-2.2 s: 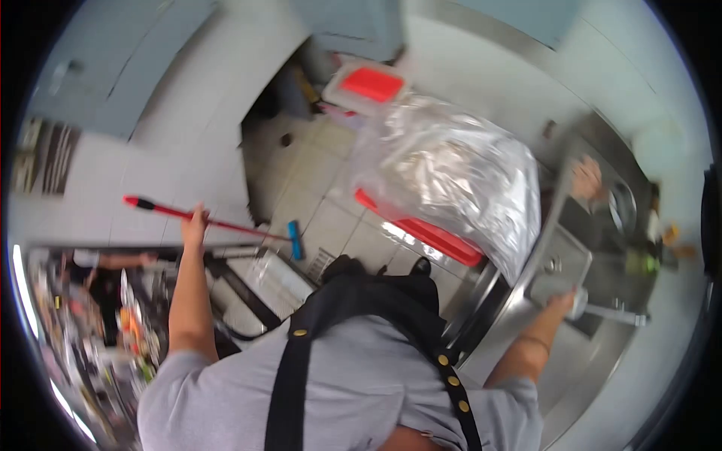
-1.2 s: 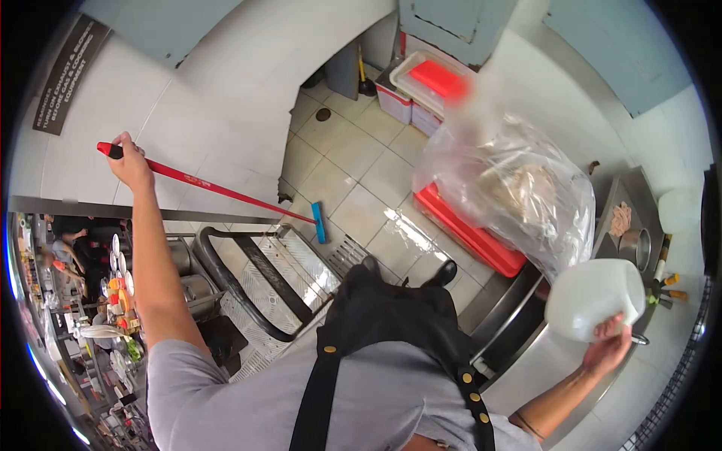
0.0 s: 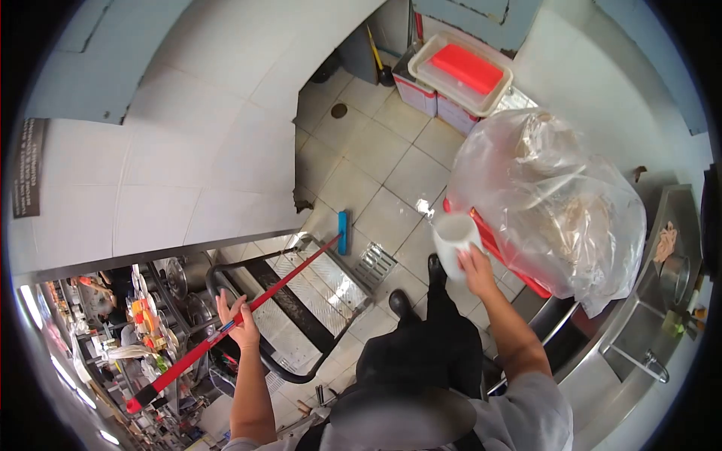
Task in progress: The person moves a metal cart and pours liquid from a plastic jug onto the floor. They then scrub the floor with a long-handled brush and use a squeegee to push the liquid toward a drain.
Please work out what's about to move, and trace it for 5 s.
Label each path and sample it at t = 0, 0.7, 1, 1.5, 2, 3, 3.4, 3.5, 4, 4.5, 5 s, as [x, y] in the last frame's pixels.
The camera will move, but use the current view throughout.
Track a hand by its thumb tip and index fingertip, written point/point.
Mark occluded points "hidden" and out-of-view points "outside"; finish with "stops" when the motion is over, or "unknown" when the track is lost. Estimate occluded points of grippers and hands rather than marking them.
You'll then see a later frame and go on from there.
red-handled floor squeegee with blue head: [259, 300] [257, 301] [260, 301] [260, 299] [257, 302] [281, 306] [301, 317] [310, 326] [434, 313] [416, 156] [359, 112]
white plastic jug: [457, 244] [395, 206] [351, 141] [480, 283] [407, 226] [607, 404] [620, 342] stops
left hand: [243, 304]/[243, 298] [237, 309]/[243, 306] [236, 310]/[242, 308] [235, 309]/[242, 306] [235, 310]/[242, 307] [252, 307]/[244, 298] [332, 307]/[327, 298] [347, 315]/[342, 305] [437, 314]/[439, 299] [402, 171]/[409, 152] [350, 109]/[349, 106]
right hand: [462, 252]/[462, 258] [382, 185]/[387, 190] [349, 132]/[352, 139] [473, 273]/[475, 279] [402, 211]/[405, 214] [618, 414]/[611, 410] [632, 345]/[628, 340] [627, 342]/[621, 338] [586, 392]/[616, 354] [492, 219]/[515, 216] [371, 123]/[384, 126]

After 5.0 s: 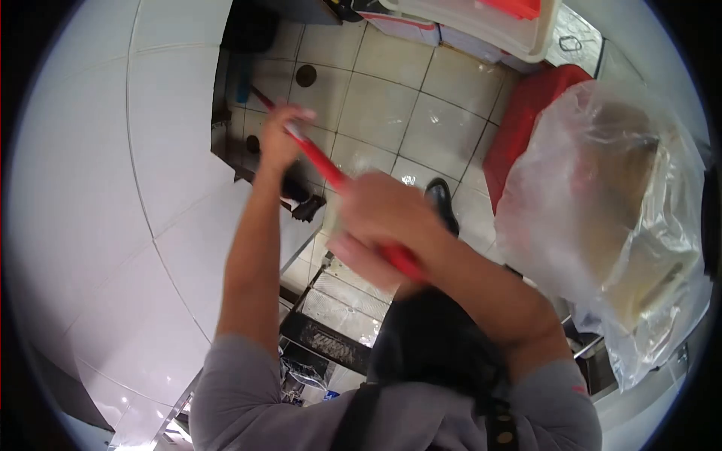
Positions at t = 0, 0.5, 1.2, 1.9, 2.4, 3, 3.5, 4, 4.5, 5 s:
red-handled floor squeegee with blue head: [316, 158] [430, 235] [451, 397] [445, 350] [425, 413] [369, 371] outside outside outside outside
left hand: [305, 122]/[302, 118] [429, 207]/[418, 204] [449, 303]/[462, 289] [438, 194]/[433, 192] [443, 236]/[446, 222] [411, 201]/[398, 193] [419, 338]/[415, 329] [466, 425]/[479, 424] [467, 409]/[460, 408] [465, 422]/[460, 418]
right hand: [345, 244]/[376, 243] outside unknown

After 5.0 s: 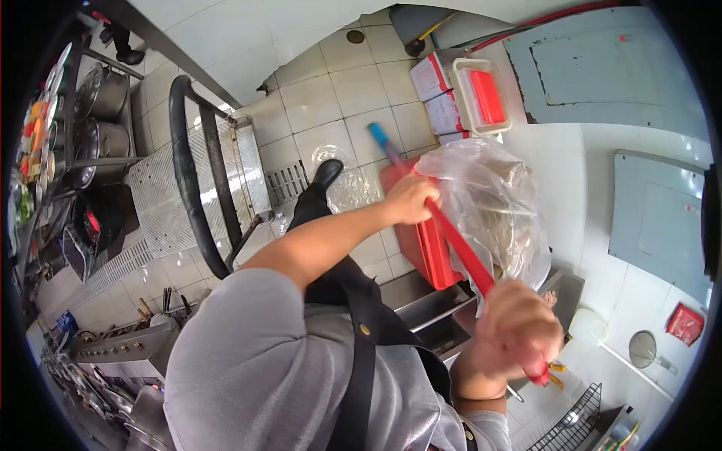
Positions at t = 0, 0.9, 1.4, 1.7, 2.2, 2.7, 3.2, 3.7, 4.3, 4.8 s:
red-handled floor squeegee with blue head: [434, 210] [342, 275] [355, 342] [382, 254] [385, 378] [381, 389] [368, 398] [416, 234] [484, 182] [463, 81]
left hand: [435, 207]/[428, 206] [374, 222]/[358, 227] [377, 299]/[357, 298] [398, 221]/[386, 220] [385, 342]/[377, 341] [385, 364]/[375, 360] [378, 371]/[366, 369] [405, 218]/[405, 207] [453, 151]/[441, 148] [430, 75]/[432, 73]
right hand: [522, 351]/[514, 336] outside outside [361, 351]/[373, 360] outside outside outside [410, 323]/[429, 341] [521, 288]/[534, 293] [503, 110]/[512, 129]

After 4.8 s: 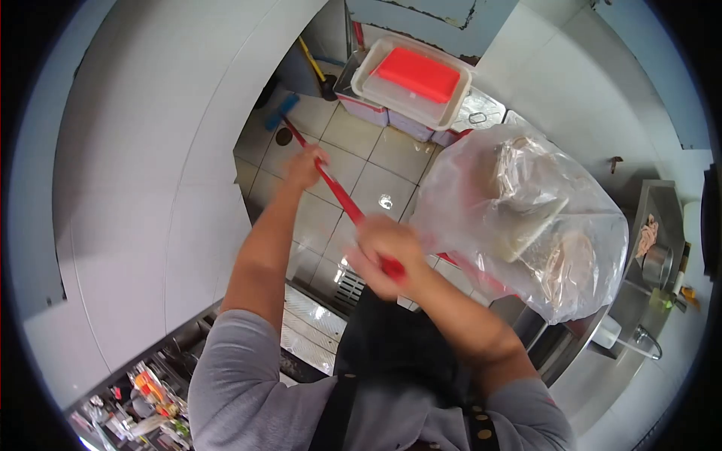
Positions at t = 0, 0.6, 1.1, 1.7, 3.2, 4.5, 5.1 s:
red-handled floor squeegee with blue head: [331, 183] [379, 170] [328, 176] [384, 207] [388, 247] [311, 386] [381, 418]
left hand: [327, 166]/[326, 162] [365, 154]/[356, 153] [309, 176]/[305, 168] [373, 211]/[364, 213] [372, 206]/[368, 196] [338, 330]/[336, 333] [396, 358]/[393, 360]
right hand: [350, 260]/[384, 268] [458, 288]/[493, 288] [386, 239]/[405, 228] [532, 316]/[523, 305] [456, 395]/[493, 383] outside outside

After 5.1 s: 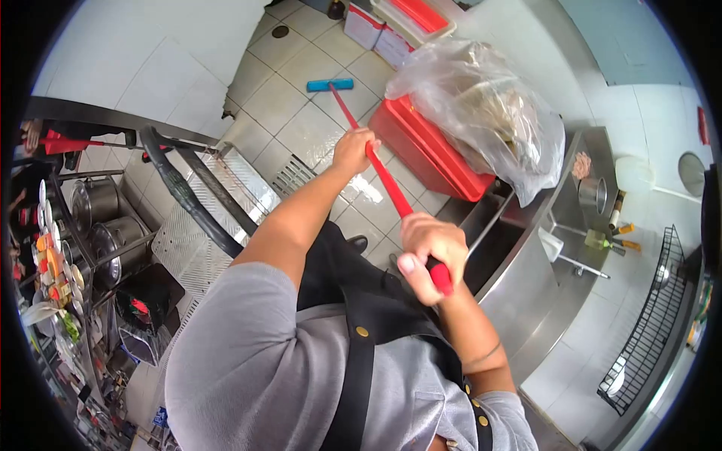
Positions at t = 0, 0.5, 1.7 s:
red-handled floor squeegee with blue head: [373, 159] [445, 254] [472, 311]
left hand: [374, 147]/[372, 146] [423, 228]/[414, 230] [460, 303]/[451, 301]
right hand: [404, 257]/[424, 261] [499, 372]/[501, 370] [548, 433]/[549, 410]

